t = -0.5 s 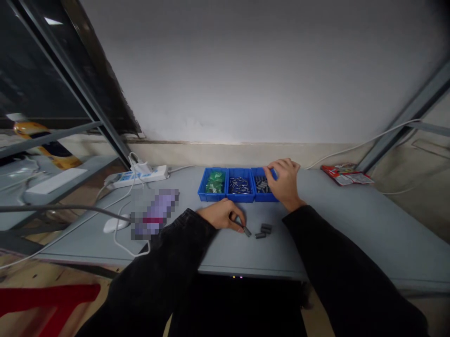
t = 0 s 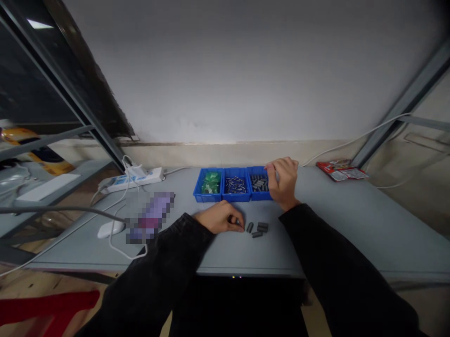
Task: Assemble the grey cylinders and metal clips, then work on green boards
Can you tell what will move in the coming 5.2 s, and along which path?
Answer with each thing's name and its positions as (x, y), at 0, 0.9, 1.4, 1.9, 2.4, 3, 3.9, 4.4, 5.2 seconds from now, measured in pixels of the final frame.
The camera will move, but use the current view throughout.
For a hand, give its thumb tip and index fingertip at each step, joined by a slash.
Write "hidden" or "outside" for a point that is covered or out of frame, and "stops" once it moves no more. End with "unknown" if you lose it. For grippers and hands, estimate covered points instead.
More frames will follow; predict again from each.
grey cylinder: (250, 227) (242, 184) (238, 180) (239, 185) (239, 184) (241, 188) (238, 184) stops
left hand: (246, 233)/(243, 231) (243, 192)/(241, 185) (236, 184)/(236, 182) (239, 188)/(239, 185) (238, 187)/(238, 184) (245, 195)/(243, 186) (237, 185)/(236, 182) (239, 188)/(239, 185) (238, 186)/(237, 182)
right hand: (269, 166)/(265, 174) (247, 182)/(247, 187) (243, 184)/(241, 181) (242, 183)/(241, 188) (243, 184)/(239, 184) (244, 183)/(243, 190) (240, 187)/(237, 184) (241, 185)/(239, 189) (242, 185)/(239, 184)

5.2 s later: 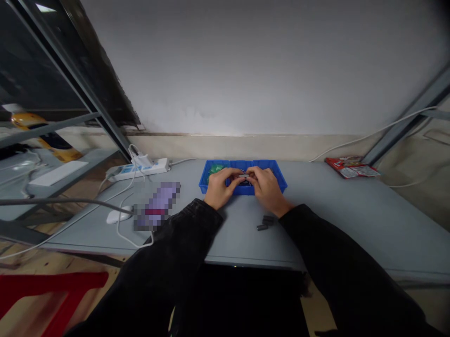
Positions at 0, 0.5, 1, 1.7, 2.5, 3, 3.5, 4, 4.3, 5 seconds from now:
grey cylinder: (245, 176) (251, 169) (270, 168) hidden hidden hidden hidden hidden hidden hidden
grey cylinder: (262, 227) (262, 227) (262, 227) (263, 225) (264, 225) (262, 222) (264, 219) (243, 177) stops
left hand: (244, 178)/(243, 174) (243, 176)/(244, 175) (265, 233)/(254, 220) (262, 230)/(257, 221) (263, 230)/(262, 223) (263, 227)/(262, 222) (263, 222)/(262, 218) (243, 179)/(241, 175) stops
right hand: (248, 177)/(245, 177) (257, 169)/(253, 169) (273, 168)/(271, 169) (274, 173)/(265, 174) (274, 174)/(265, 170) (275, 173)/(264, 171) (275, 171)/(266, 168) (245, 182)/(241, 176) (247, 178)/(246, 185) (247, 179)/(243, 178)

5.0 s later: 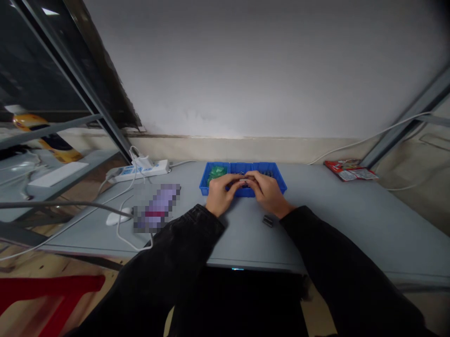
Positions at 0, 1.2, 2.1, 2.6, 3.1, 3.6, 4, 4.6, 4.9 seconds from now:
grey cylinder: (244, 181) (244, 179) (267, 165) hidden hidden hidden hidden hidden hidden
grey cylinder: (268, 223) (268, 223) (268, 223) (268, 224) (267, 222) (265, 217) (266, 213) stops
left hand: (244, 182)/(244, 178) (243, 181)/(244, 178) (259, 204)/(259, 205) (266, 231)/(266, 219) (265, 222)/(264, 220) (263, 220)/(262, 216) (264, 216)/(262, 210) stops
right hand: (248, 181)/(244, 180) (246, 183)/(242, 177) (268, 166)/(261, 163) (265, 171)/(266, 177) (264, 168)/(266, 179) (262, 169)/(265, 181) (262, 179)/(257, 176) stops

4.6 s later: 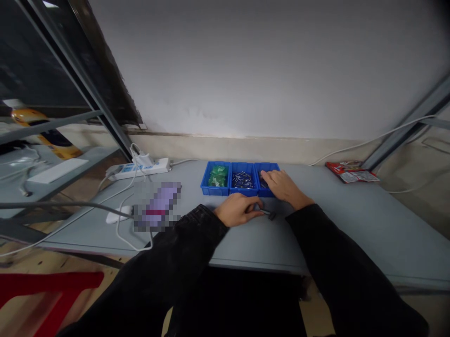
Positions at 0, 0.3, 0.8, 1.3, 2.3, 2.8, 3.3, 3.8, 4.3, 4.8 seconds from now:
grey cylinder: (266, 213) (266, 212) (259, 195) (248, 180) (246, 180) (247, 180) (250, 177) (271, 172) hidden hidden
left hand: (264, 214)/(262, 209) (263, 214)/(262, 209) (259, 199)/(257, 195) (245, 182)/(246, 180) (244, 181)/(245, 178) (246, 182)/(246, 179) (245, 182)/(246, 177) (272, 225)/(272, 212) (274, 223)/(271, 214) (265, 212)/(267, 208)
right hand: (266, 179)/(259, 174) (265, 178)/(258, 174) (277, 161)/(268, 160) (250, 180)/(246, 180) (249, 182)/(246, 178) (249, 180)/(245, 182) (252, 178)/(248, 177) (271, 170)/(267, 171) (270, 173)/(262, 173) (272, 177)/(262, 179)

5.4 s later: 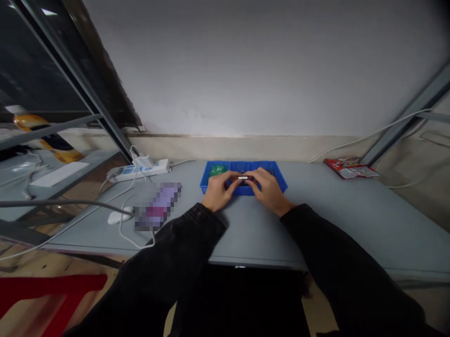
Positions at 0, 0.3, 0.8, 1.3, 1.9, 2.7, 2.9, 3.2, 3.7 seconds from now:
grey cylinder: (243, 178) (244, 178) (245, 178) (247, 177) (268, 172) hidden hidden hidden hidden
left hand: (241, 181)/(241, 176) (244, 181)/(244, 178) (242, 180)/(243, 176) (244, 180)/(244, 178) (247, 185)/(247, 186) (286, 224)/(294, 216) (259, 192)/(263, 188) (201, 177)/(199, 175) (201, 185)/(196, 194)
right hand: (247, 180)/(241, 177) (246, 181)/(243, 182) (247, 181)/(242, 177) (249, 178)/(244, 179) (269, 170)/(265, 170) (324, 148)/(313, 148) (289, 154)/(283, 156) (266, 166)/(260, 169) (259, 173)/(253, 176)

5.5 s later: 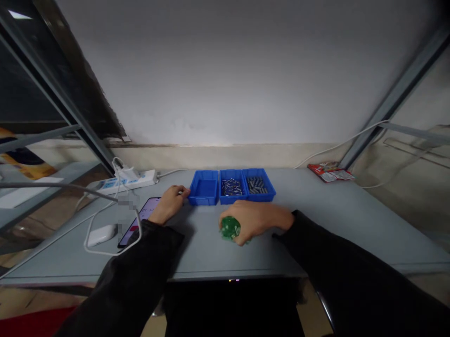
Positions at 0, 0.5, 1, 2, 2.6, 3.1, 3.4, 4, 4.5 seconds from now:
bunch of bagged green boards: (231, 227) (235, 228) (243, 234) (239, 229) stops
single bagged green board: hidden hidden hidden (231, 178) (228, 185) (231, 187) (232, 188) (232, 184) (233, 190)
left hand: (192, 190)/(189, 197) (211, 210)/(208, 195) (231, 251)/(229, 233) (225, 174)/(224, 178) (222, 181)/(223, 172) (229, 187)/(233, 186) (229, 185)/(227, 182) (229, 187)/(229, 177) (230, 186)/(228, 181)
right hand: (240, 242)/(224, 236) (243, 250)/(232, 207) (257, 265)/(253, 230) (237, 181)/(238, 169) (240, 188)/(228, 185) (234, 189)/(232, 187) (233, 190)/(235, 190) (233, 188)/(234, 187) (237, 185)/(235, 178)

